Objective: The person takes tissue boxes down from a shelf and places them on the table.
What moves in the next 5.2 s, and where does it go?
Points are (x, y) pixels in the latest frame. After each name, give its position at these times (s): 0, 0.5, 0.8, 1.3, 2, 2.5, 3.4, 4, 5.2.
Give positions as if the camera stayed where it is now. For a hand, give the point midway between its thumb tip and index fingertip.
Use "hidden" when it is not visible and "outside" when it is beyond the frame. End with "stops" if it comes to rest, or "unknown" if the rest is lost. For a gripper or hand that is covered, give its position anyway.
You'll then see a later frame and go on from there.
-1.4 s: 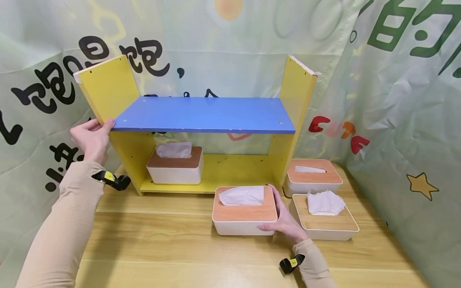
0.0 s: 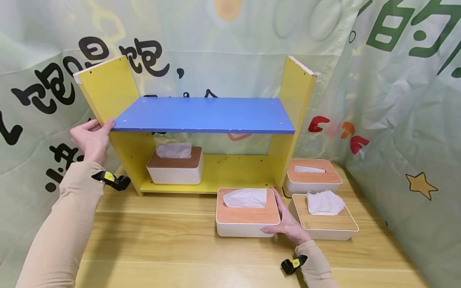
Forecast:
right hand: (272, 209) (272, 208) (272, 208) (272, 208) (273, 206) (278, 197) (282, 194) (264, 184) (211, 155)

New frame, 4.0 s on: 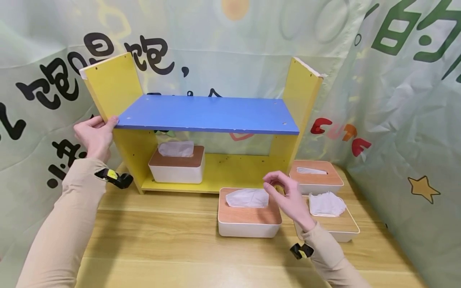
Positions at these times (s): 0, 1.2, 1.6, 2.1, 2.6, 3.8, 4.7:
right hand: (268, 184) (214, 154) (206, 149) (200, 154) (200, 158) (200, 158) (195, 154)

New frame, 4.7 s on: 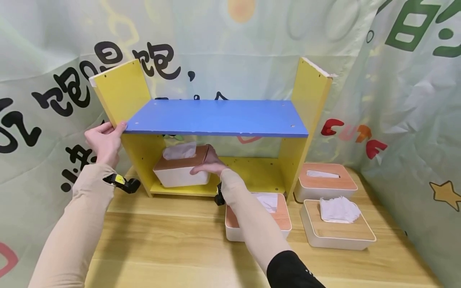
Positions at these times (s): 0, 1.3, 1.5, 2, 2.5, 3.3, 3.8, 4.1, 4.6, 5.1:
white tissue box with wooden lid: (183, 166) (184, 167) (185, 167) (185, 166) (188, 171) (184, 184) (181, 190) (180, 194) (179, 200) (179, 205)
right hand: (202, 157) (202, 154) (204, 154) (207, 153) (212, 158) (210, 173) (207, 181) (205, 186) (203, 192) (201, 197)

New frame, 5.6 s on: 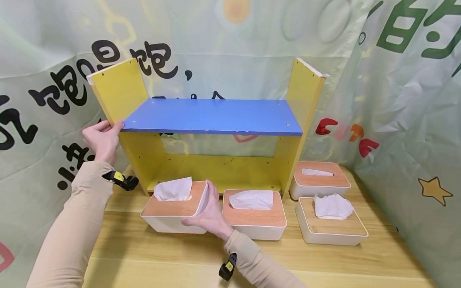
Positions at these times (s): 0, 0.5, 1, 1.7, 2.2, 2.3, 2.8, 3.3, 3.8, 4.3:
right hand: (197, 199) (196, 204) (201, 205) (208, 211) (204, 209) (204, 208) unknown

